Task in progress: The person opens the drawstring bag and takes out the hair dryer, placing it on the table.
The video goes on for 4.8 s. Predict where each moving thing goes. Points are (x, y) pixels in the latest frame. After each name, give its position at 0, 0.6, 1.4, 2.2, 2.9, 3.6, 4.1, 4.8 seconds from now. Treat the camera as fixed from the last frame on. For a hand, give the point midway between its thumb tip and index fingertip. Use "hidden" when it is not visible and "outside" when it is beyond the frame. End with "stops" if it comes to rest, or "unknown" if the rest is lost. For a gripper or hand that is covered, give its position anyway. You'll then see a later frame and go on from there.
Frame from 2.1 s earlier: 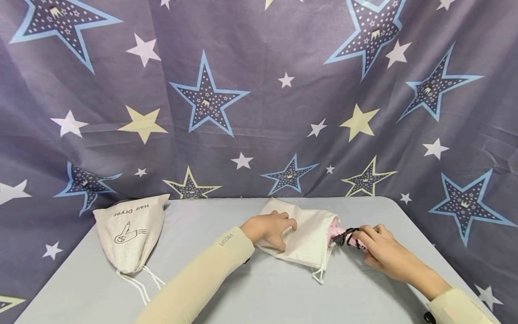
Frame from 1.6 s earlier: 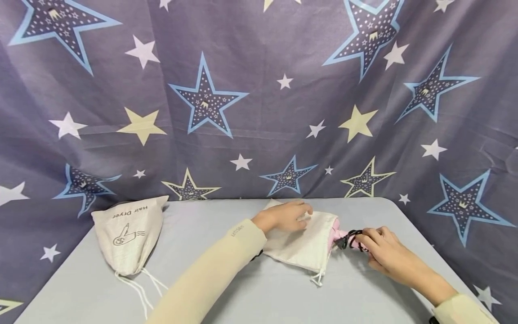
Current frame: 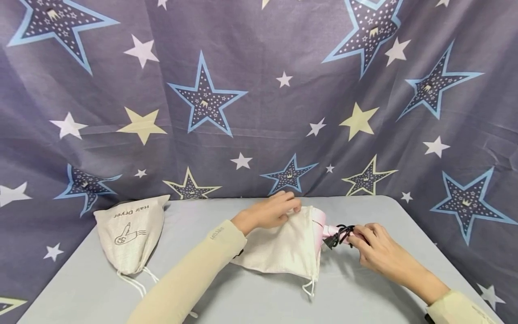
pink hair dryer with black cord: (330, 231) (337, 219) (353, 208) (378, 201) (385, 204) stops
left hand: (282, 212) (272, 212) (281, 254) (274, 268) stops
right hand: (348, 242) (357, 233) (370, 224) (384, 219) (388, 219) (390, 223) (388, 225) (344, 220)

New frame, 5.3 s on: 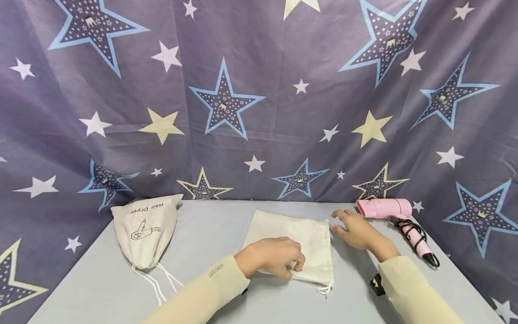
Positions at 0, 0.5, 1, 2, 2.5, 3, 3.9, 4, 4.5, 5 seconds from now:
plain cream drawstring bag: (291, 245) (290, 244) (290, 245) (298, 241) (310, 239) (312, 238) (326, 237) (328, 237) (343, 235) (349, 235)
left hand: (284, 271) (283, 271) (283, 271) (285, 266) (294, 256) (297, 260) (305, 255) (308, 253) (320, 247) (328, 247)
right hand: (324, 220) (308, 221) (309, 223) (320, 225) (334, 226) (337, 231) (354, 237) (357, 237) (371, 237) (380, 239)

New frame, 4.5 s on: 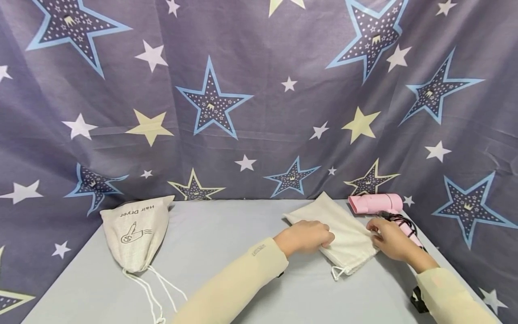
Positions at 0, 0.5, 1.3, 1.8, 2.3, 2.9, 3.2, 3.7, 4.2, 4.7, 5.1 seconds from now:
left hand: (313, 244) (320, 244) (322, 249) (308, 242) (257, 236) (180, 234) (165, 238) (147, 233) (144, 230) (146, 230) (150, 230)

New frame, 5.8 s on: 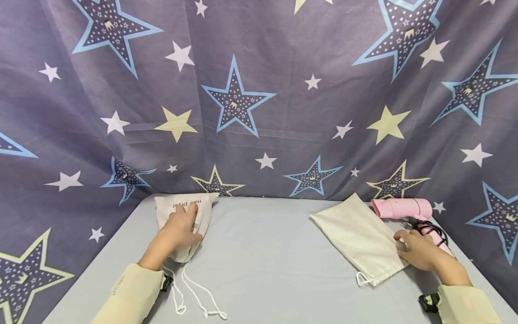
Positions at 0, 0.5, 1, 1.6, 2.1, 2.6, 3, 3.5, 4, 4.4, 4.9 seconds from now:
drawstring bag printed "Hair Dryer": (185, 224) (187, 225) (187, 224) (188, 225) (198, 224) (214, 223) (226, 223) (242, 222) (247, 221) stops
left hand: (192, 223) (193, 221) (193, 221) (199, 222) (211, 221) (225, 218) (237, 217) (254, 216) (259, 216) (260, 215) (260, 220)

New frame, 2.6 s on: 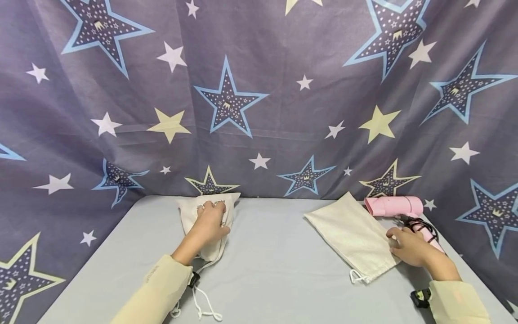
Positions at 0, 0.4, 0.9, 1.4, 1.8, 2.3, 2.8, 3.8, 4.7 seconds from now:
drawstring bag printed "Hair Dryer": (208, 224) (220, 224) (237, 222) (241, 221) stops
left hand: (220, 219) (232, 218) (249, 216) (254, 216) (254, 216) (255, 221) (254, 232) (236, 247) (232, 247)
right hand: (380, 240) (380, 240) (380, 241) (380, 241) (380, 241) (380, 241) (380, 241) (378, 238) (320, 227)

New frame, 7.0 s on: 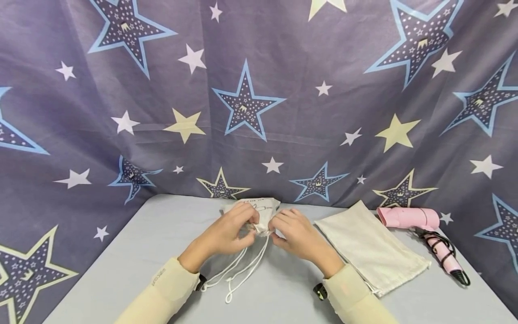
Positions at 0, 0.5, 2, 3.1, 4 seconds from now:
right hand: (266, 231) (262, 235) (267, 229) (270, 221) (269, 220)

